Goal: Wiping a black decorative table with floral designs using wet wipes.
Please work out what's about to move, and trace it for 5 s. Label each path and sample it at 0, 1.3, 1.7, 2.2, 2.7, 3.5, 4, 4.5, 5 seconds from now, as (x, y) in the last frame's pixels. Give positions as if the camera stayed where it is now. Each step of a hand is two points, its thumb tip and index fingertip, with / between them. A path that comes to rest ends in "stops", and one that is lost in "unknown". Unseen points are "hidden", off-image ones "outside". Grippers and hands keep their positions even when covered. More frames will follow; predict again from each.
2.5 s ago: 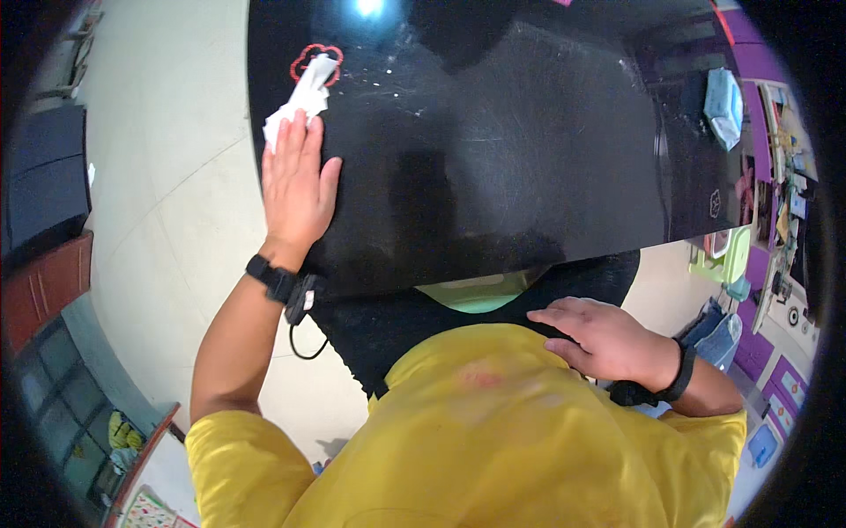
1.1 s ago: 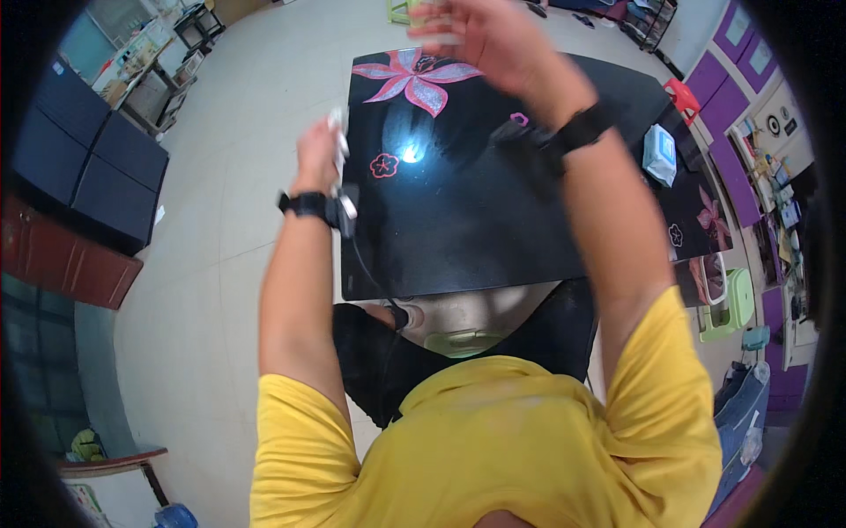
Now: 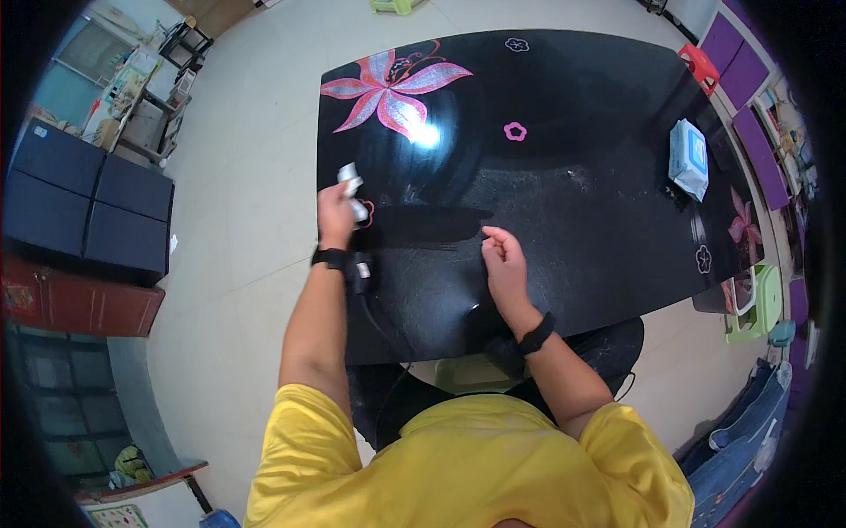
crumpled white wet wipe: (352, 191) (487, 170) (421, 186) (424, 213) (361, 169) (457, 166) (510, 194) (352, 204) (470, 203)
left hand: (361, 195)/(367, 183) (476, 191)/(486, 178) (416, 183)/(420, 168) (421, 227)/(419, 226) (356, 183)/(357, 174) (432, 175)/(442, 162) (493, 212)/(499, 204) (358, 212)/(359, 207) (446, 217)/(457, 204)
right hand: (493, 244)/(492, 231) (495, 272)/(492, 258) (493, 274)/(490, 259) (486, 281)/(483, 268) (502, 283)/(499, 272) (503, 285)/(500, 279) (496, 296)/(493, 290) (483, 298)/(480, 289) (493, 297)/(490, 279)

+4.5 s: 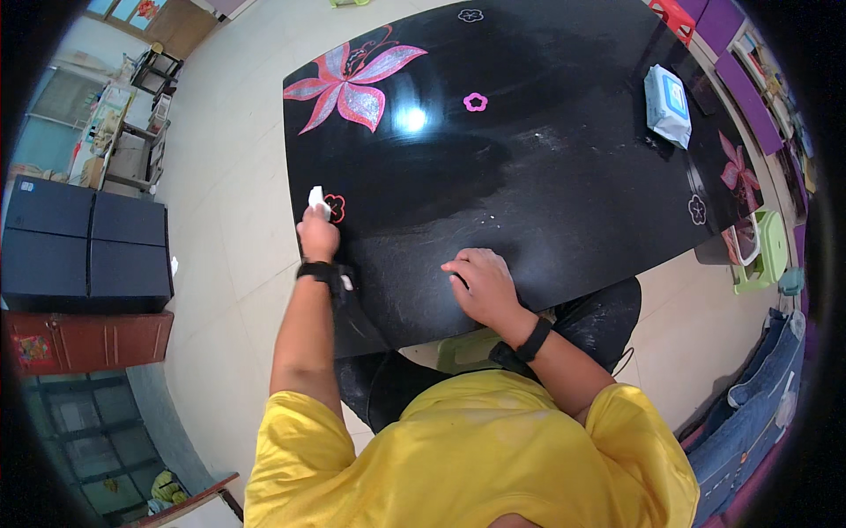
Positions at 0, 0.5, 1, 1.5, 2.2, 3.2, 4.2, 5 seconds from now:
crumpled white wet wipe: (319, 203) (432, 182) (409, 215) (317, 222) (336, 215) (310, 270) (411, 212) (415, 264)
left hand: (326, 210)/(327, 205) (409, 200)/(418, 185) (403, 246)/(405, 224) (313, 238)/(320, 220) (323, 234)/(330, 218) (323, 282)/(321, 265) (413, 236)/(412, 225) (412, 292)/(410, 270)
right hand: (457, 278)/(452, 269) (468, 275)/(462, 257) (453, 283)/(445, 265) (451, 292)/(443, 277) (438, 297)/(430, 285) (443, 302)/(435, 291) (472, 306)/(466, 278) (468, 305)/(461, 277)

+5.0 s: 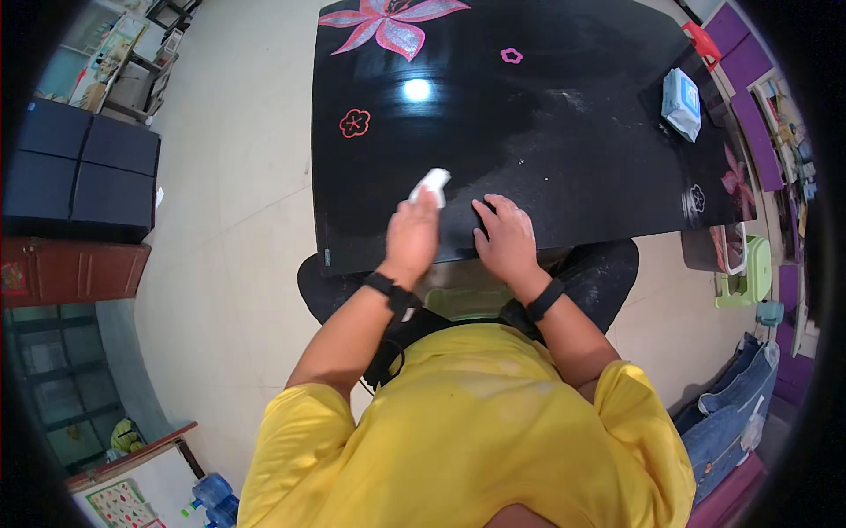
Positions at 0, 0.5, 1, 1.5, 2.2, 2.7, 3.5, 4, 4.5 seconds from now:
crumpled white wet wipe: (431, 186) (350, 163) (407, 214) (355, 169) (407, 244) (472, 193) (514, 181) (380, 141) (446, 136)
left hand: (423, 214)/(424, 192) (337, 180)/(350, 164) (404, 251)/(406, 223) (343, 194)/(357, 175) (407, 281)/(411, 250) (446, 201)/(460, 179) (493, 190)/(508, 179) (387, 161)/(382, 148) (429, 153)/(442, 137)
right hand: (480, 232)/(478, 202) (481, 233)/(479, 200) (466, 232)/(463, 201) (484, 234)/(483, 195) (478, 241)/(474, 208) (523, 218)/(538, 184) (510, 234)/(518, 200) (510, 231)/(513, 201) (526, 229)/(534, 200)

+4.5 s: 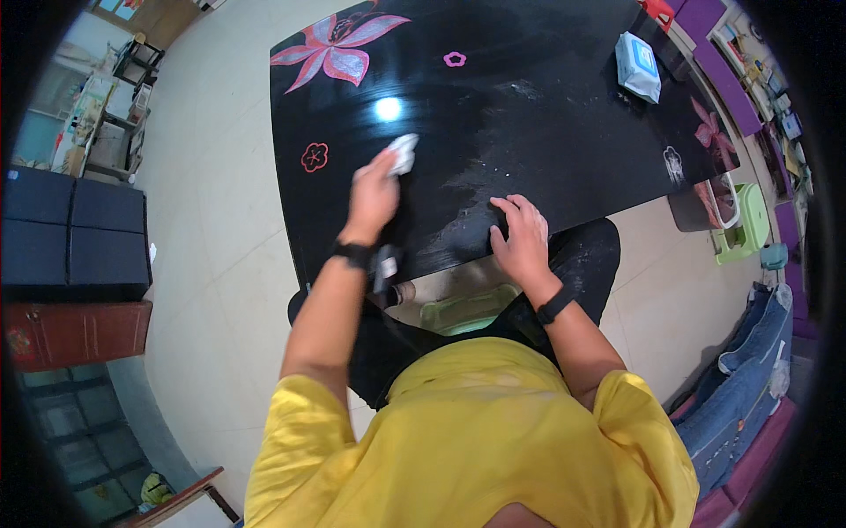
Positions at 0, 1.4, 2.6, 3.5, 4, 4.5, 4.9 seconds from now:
crumpled white wet wipe: (400, 153) (443, 235) (547, 160) (550, 144) (367, 145) (468, 102) (339, 132)
left hand: (387, 174)/(397, 155) (442, 251)/(443, 234) (538, 175)/(542, 163) (533, 147)/(542, 134) (372, 159)/(373, 145) (451, 103)/(460, 98) (350, 145)/(346, 132)
right hand: (496, 230)/(497, 199) (517, 195)/(522, 167) (542, 192)/(550, 165) (541, 196)/(549, 166) (509, 196)/(510, 171) (530, 194)/(532, 170) (495, 200)/(494, 175)

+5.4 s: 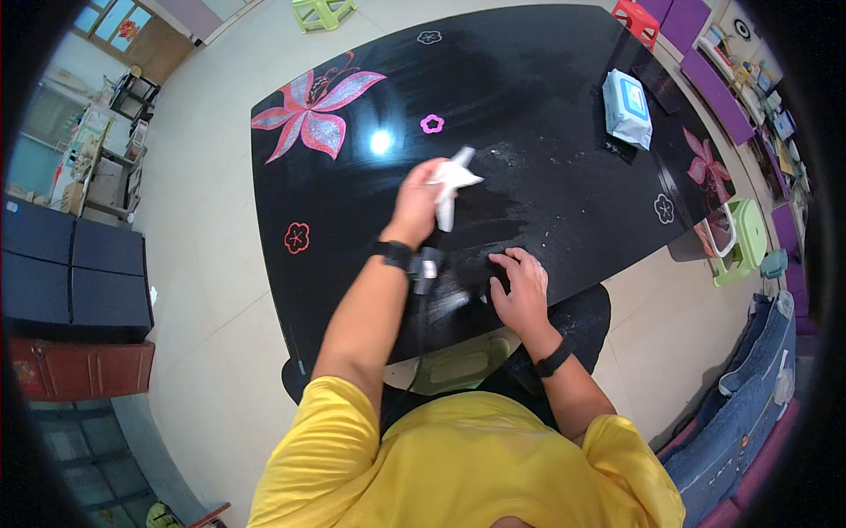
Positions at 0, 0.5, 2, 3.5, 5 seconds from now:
crumpled white wet wipe: (453, 180) (261, 216) (432, 218) (318, 348) (493, 282)
left hand: (438, 184)/(443, 162) (261, 219)/(259, 210) (423, 234)/(423, 220) (313, 354)/(319, 335) (482, 296)/(487, 284)
right hand: (495, 281)/(494, 257) (465, 283)/(461, 260) (480, 305)/(478, 286) (490, 292)/(488, 273) (509, 284)/(511, 261)

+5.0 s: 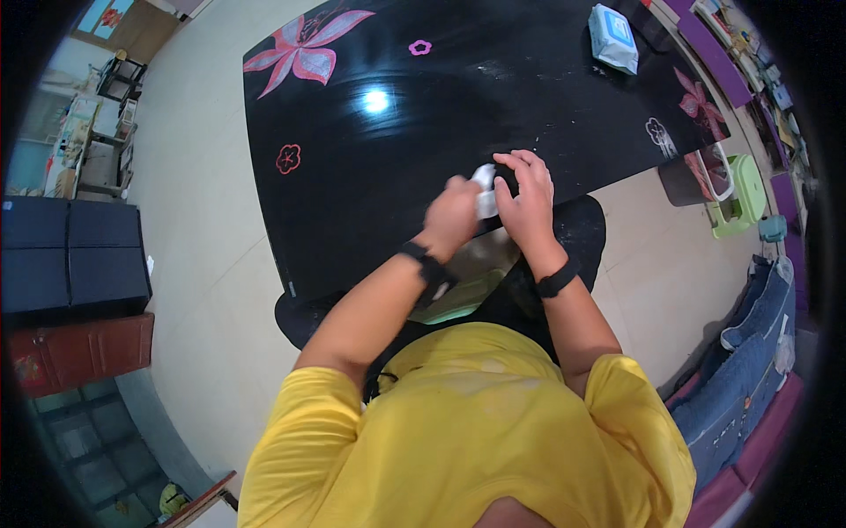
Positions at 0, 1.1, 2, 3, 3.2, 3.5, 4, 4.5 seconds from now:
crumpled white wet wipe: (484, 191) (496, 143) (393, 210) (377, 254) (379, 253) (374, 241) (440, 211) (448, 186)
light green plastic stool: (456, 296) (456, 296) (446, 307) (563, 340) (592, 331) (613, 318) (606, 292) (598, 258)
left hand: (474, 206)/(478, 194) (484, 148)/(490, 137) (388, 233)/(388, 211) (375, 272)/(377, 247) (376, 271)/(378, 246) (374, 260)/(372, 233) (454, 225)/(434, 206) (455, 202)/(445, 180)
right hand: (499, 181)/(498, 157) (505, 194)/(507, 168) (459, 312)/(456, 298) (585, 322)/(560, 298) (618, 313)/(589, 292) (636, 296)/(603, 278) (641, 287)/(616, 270) (621, 267)/(611, 257)

